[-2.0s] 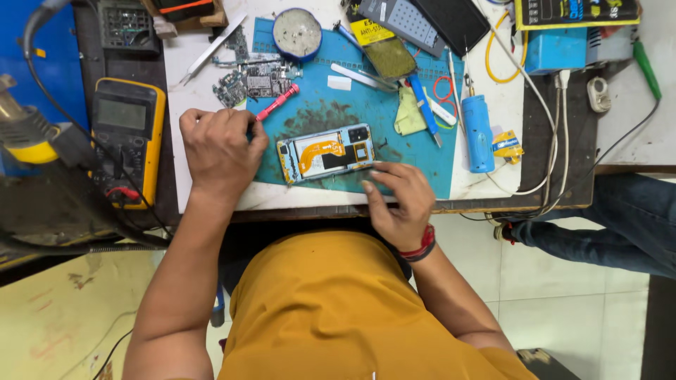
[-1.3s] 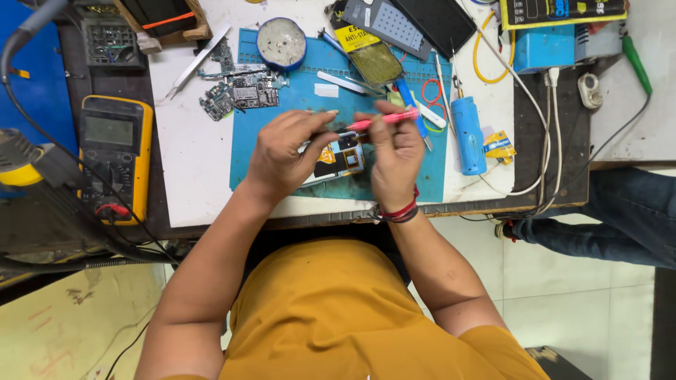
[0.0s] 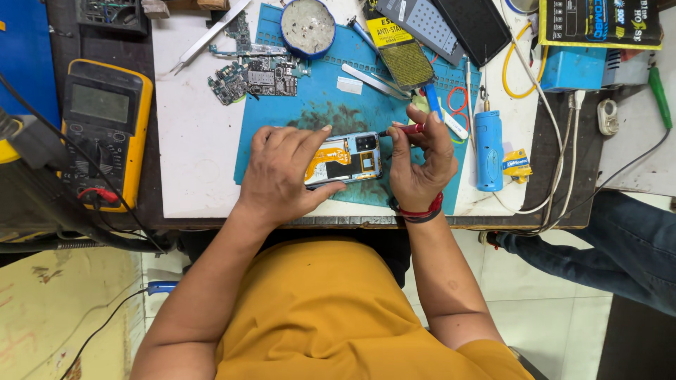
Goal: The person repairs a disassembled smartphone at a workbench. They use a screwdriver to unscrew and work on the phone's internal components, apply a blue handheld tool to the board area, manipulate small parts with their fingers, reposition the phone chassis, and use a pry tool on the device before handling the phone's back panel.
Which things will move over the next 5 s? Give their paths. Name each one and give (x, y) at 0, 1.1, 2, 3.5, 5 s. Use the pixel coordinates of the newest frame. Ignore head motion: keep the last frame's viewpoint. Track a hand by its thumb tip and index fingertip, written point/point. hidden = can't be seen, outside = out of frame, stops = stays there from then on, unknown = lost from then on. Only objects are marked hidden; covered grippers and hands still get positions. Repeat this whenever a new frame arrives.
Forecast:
red precision screwdriver: (406, 130) (406, 116) (397, 108) (407, 145) (399, 178)
left hand: (340, 189)/(326, 129) (351, 186)/(339, 125) (341, 184)/(328, 125) (367, 171)/(367, 154) (349, 189)/(343, 165)
right hand: (394, 131)/(432, 111) (407, 115)/(415, 93) (406, 109)/(407, 87) (427, 146)/(452, 120) (394, 182)/(406, 178)

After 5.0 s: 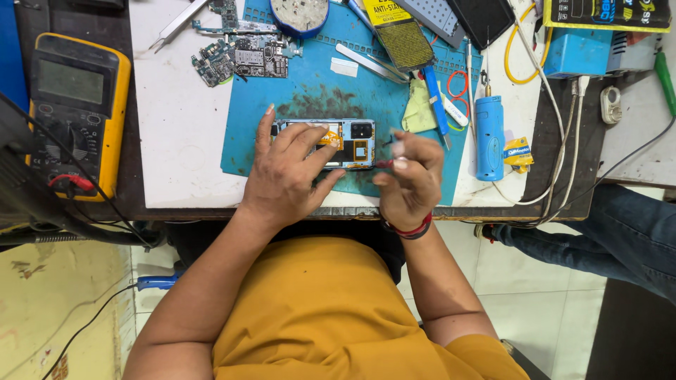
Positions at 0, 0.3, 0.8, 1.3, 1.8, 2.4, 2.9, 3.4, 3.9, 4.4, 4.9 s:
red precision screwdriver: (389, 165) (388, 161) (382, 157) (385, 154) (388, 153) (417, 147) (427, 146) (379, 147) (370, 149) hidden hidden
left hand: (338, 175)/(332, 150) (338, 173)/(329, 149) (336, 170)/(329, 145) (336, 169)/(329, 144) (336, 169)/(328, 143) (350, 173)/(347, 152) (357, 173)/(355, 155) (345, 165)/(339, 142) (343, 164)/(337, 141) (337, 173)/(338, 148) (335, 182)/(340, 153)
right hand: (385, 169)/(396, 164) (385, 167)/(400, 158) (394, 158)/(399, 150) (393, 159)/(402, 147) (396, 152)/(404, 140) (428, 150)/(462, 130) (441, 148)/(477, 130) (384, 154)/(412, 137) (373, 153)/(396, 140) (339, 167)/(339, 170) (345, 172)/(348, 167)

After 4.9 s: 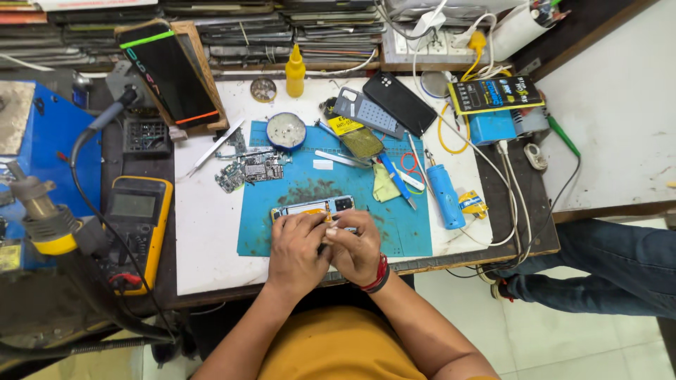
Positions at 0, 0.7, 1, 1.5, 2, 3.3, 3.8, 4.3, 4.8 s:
red precision screwdriver: hidden hidden hidden hidden hidden (336, 216) (356, 211) (372, 209) (319, 215)
left hand: (330, 245)/(330, 222) (330, 238)/(327, 218) (328, 236)/(326, 217) (329, 233)/(325, 215) (329, 229)/(326, 210) (329, 232)/(323, 215) (329, 231)/(325, 220) (288, 206)/(277, 166) (306, 238)/(282, 187)
right hand: (333, 233)/(331, 226) (335, 228)/(331, 220) (334, 222)/(331, 215) (337, 219)/(333, 212) (339, 217)/(333, 209) (347, 216)/(344, 206) (365, 215)/(379, 198) (382, 212)/(401, 195) (327, 219)/(337, 200)

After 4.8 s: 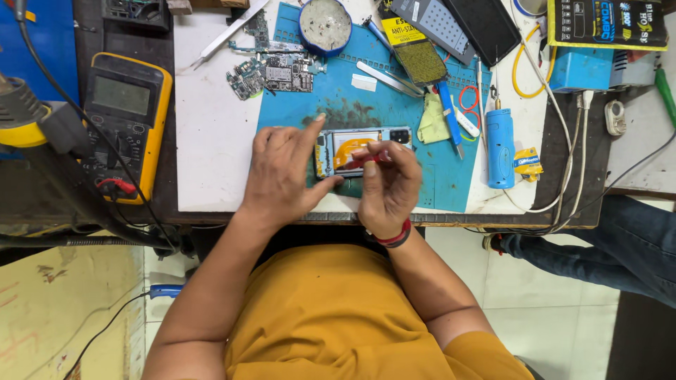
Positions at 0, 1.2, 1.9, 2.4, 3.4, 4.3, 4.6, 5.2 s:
red precision screwdriver: (363, 160) hidden (345, 151) (343, 152) (339, 154) (367, 155) (347, 159) hidden
left hand: (338, 182)/(320, 116) (339, 182)/(322, 117) (326, 187)/(327, 174) (327, 185)/(327, 168) (338, 181)/(318, 114) (321, 160)/(322, 151) (322, 160)/(321, 144) (321, 164)/(320, 145)
right hand: (370, 166)/(392, 146) (340, 159)/(339, 148) (342, 156)/(350, 140) (342, 159)/(347, 146) (350, 155)/(347, 140) (377, 158)/(396, 137) (355, 164)/(366, 143) (332, 182)/(335, 175)

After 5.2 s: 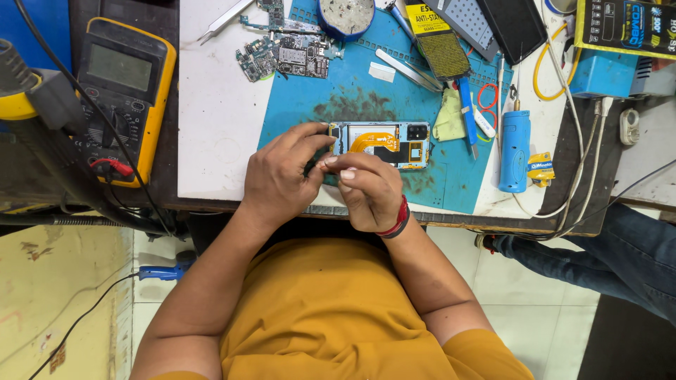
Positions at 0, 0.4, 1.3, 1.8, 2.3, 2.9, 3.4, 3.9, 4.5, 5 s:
right hand: (338, 179)/(344, 173) (341, 179)/(347, 174) (350, 174)/(350, 165) (359, 167)/(376, 153) (348, 169)/(356, 162) (344, 173)/(349, 166) (335, 174)/(335, 171) (335, 179)/(339, 178) (347, 171)/(359, 167) (335, 182)/(340, 179)

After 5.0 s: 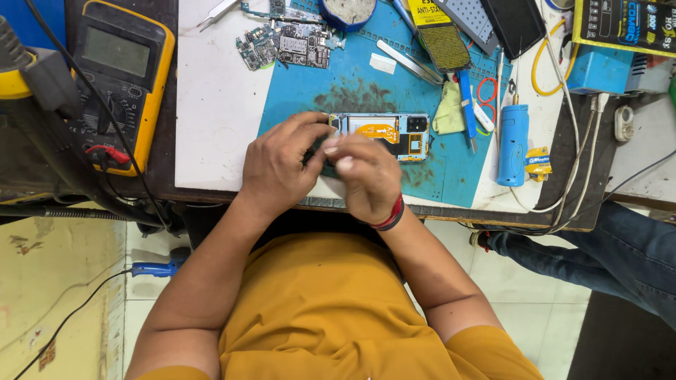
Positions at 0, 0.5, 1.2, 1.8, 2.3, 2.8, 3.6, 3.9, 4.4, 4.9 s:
red precision screwdriver: hidden hidden hidden (342, 150) (376, 140) (367, 129) hidden hidden hidden hidden
opened light-blue smartphone: (378, 138) (380, 134) (380, 134) (380, 133) (380, 133) (381, 133) (384, 133) (385, 134) (387, 135) (393, 134)
left hand: (328, 146)/(328, 129) (329, 145)/(328, 127) (330, 143)/(329, 126) (329, 143)/(330, 126) (323, 153)/(331, 131) (311, 135)/(317, 116) (317, 137)/(324, 118) (319, 137)/(326, 119) (336, 142)/(337, 119) (339, 158)/(351, 137)
right hand: (335, 168)/(341, 164) (341, 159)/(342, 150) (347, 150)/(349, 138) (349, 155)/(348, 142) (389, 145)/(411, 122) (377, 135)/(397, 114) (325, 133)/(333, 123) (333, 141)/(336, 128) (333, 169)/(333, 133) (331, 178)/(329, 144)

